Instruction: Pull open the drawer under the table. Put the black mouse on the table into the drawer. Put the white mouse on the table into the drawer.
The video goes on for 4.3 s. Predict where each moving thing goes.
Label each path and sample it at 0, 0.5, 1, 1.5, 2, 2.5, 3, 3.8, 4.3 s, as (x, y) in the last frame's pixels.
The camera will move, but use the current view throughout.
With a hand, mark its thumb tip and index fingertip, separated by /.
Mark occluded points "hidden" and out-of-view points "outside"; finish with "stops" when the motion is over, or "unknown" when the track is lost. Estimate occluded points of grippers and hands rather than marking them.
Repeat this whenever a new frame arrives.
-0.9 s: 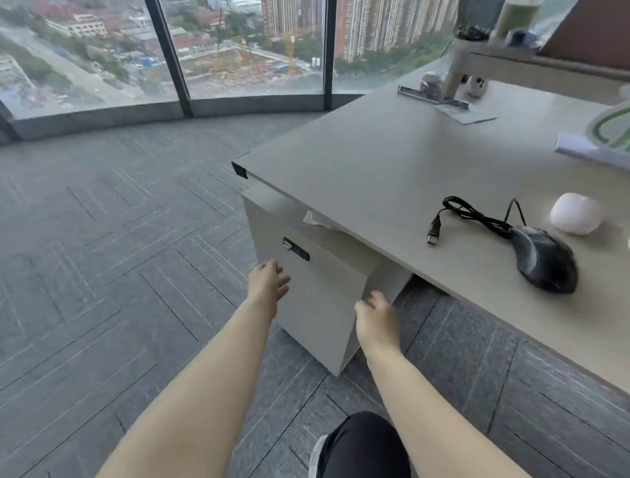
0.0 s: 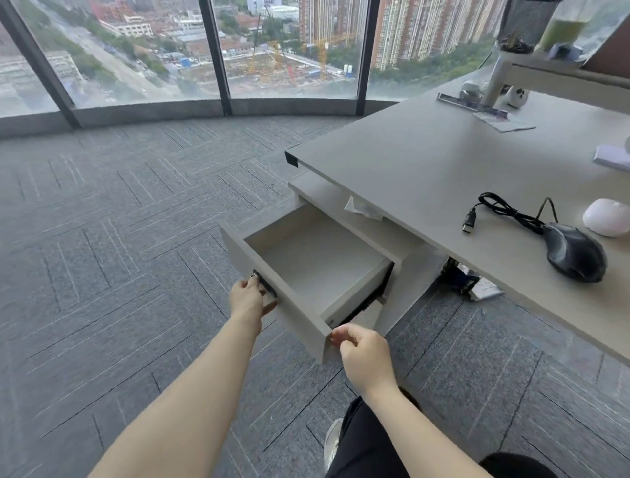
beige wooden drawer: (310, 271) (283, 292) (289, 285) stops
black wired mouse: (574, 251) (574, 251) (574, 251) (593, 239) outside (321, 133) (275, 267) (276, 289) (276, 289)
black wired mouse: hidden hidden outside outside outside (448, 199) (321, 253) (327, 282) (327, 282)
left hand: (256, 280)/(261, 282) (193, 326)/(199, 328) (425, 224)/(424, 213) (621, 258)/(578, 232) outside/(619, 76) (345, 139)/(323, 108) (289, 266)/(269, 258) (363, 194)/(364, 187) outside/(602, 187)
right hand: (347, 346)/(325, 340) (288, 404)/(259, 407) (603, 291)/(589, 264) outside outside (420, 216)/(436, 162) (320, 267)/(319, 243) (426, 208)/(416, 195) outside

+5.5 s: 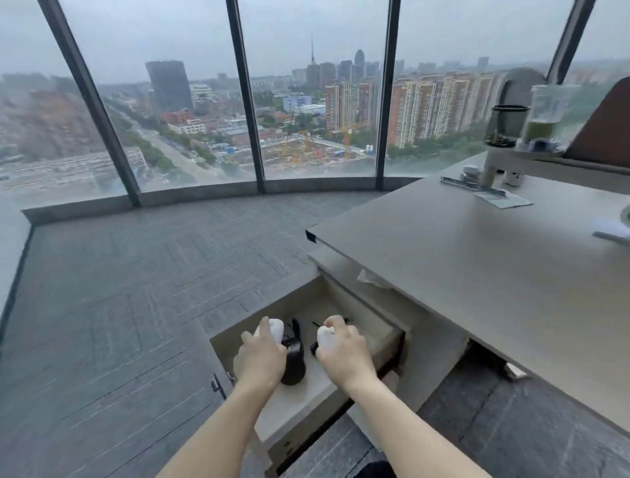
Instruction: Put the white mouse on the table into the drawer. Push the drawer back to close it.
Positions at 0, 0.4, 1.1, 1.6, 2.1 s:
beige wooden drawer: (300, 365) (300, 365) (300, 365) (308, 358) (326, 336)
white wireless mouse: (274, 330) (270, 348) (263, 379) stops
white wireless mouse: (327, 338) (309, 358) (321, 373) stops
left hand: (276, 344)/(264, 317) (269, 383)/(261, 355) (230, 362)/(224, 345) (229, 404)/(244, 385) (289, 376)/(294, 348)
right hand: (327, 341)/(324, 330) (308, 368)/(313, 347) (307, 396)/(304, 407) (255, 475)/(273, 459) (326, 407)/(335, 403)

